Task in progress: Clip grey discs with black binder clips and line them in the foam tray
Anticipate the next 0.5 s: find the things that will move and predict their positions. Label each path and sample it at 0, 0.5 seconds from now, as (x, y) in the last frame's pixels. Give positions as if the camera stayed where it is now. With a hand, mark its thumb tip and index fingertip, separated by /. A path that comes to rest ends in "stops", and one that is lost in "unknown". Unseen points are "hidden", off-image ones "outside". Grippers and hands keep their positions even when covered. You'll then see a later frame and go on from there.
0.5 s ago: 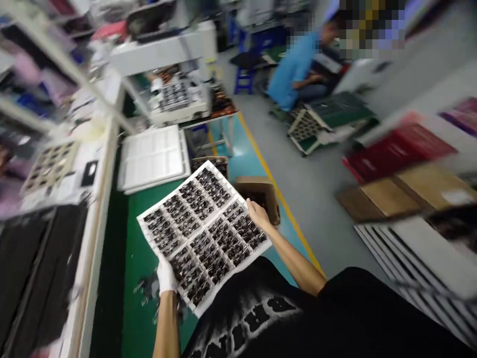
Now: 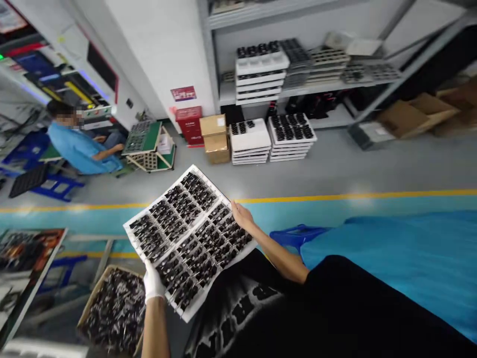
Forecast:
white foam tray filled with clipped discs: (191, 239) (250, 184)
right hand: (232, 201)/(232, 212) (306, 183)/(294, 190)

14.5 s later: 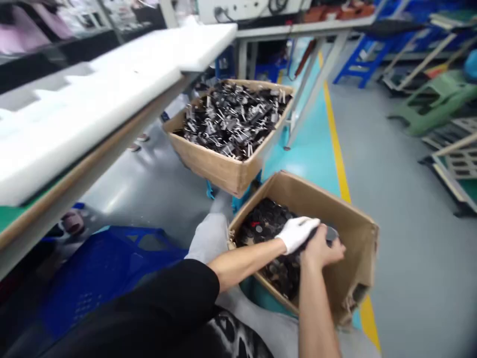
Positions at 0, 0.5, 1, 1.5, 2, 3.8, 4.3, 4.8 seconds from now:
handful of grey discs: (325, 235) (378, 50) (2, 86) (28, 132) stops
left hand: (318, 222)/(320, 226) outside outside/(12, 98) outside/(13, 138) (6, 139)/(19, 148) unknown

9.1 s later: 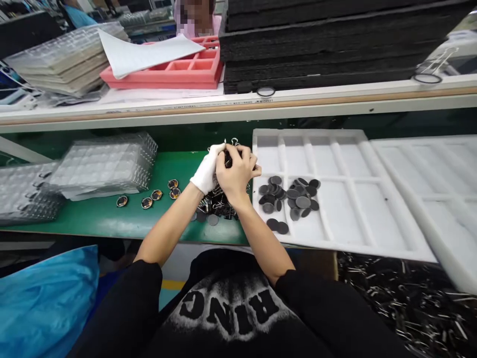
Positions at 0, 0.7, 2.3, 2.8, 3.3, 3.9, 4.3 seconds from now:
handful of black binder clips: (228, 158) (229, 177) stops
handful of black binder clips: hidden hidden (381, 299) (389, 298) (377, 295) (382, 297) (425, 312)
left hand: (224, 142)/(234, 149) (216, 176)/(223, 161) (392, 289)/(357, 268) (394, 286)/(360, 266) unknown
right hand: (222, 152)/(222, 147) (240, 185)/(239, 167) (384, 283)/(397, 286) (380, 290)/(383, 280) (373, 286)/(379, 276) (378, 287)/(377, 282) (419, 301)/(424, 299)

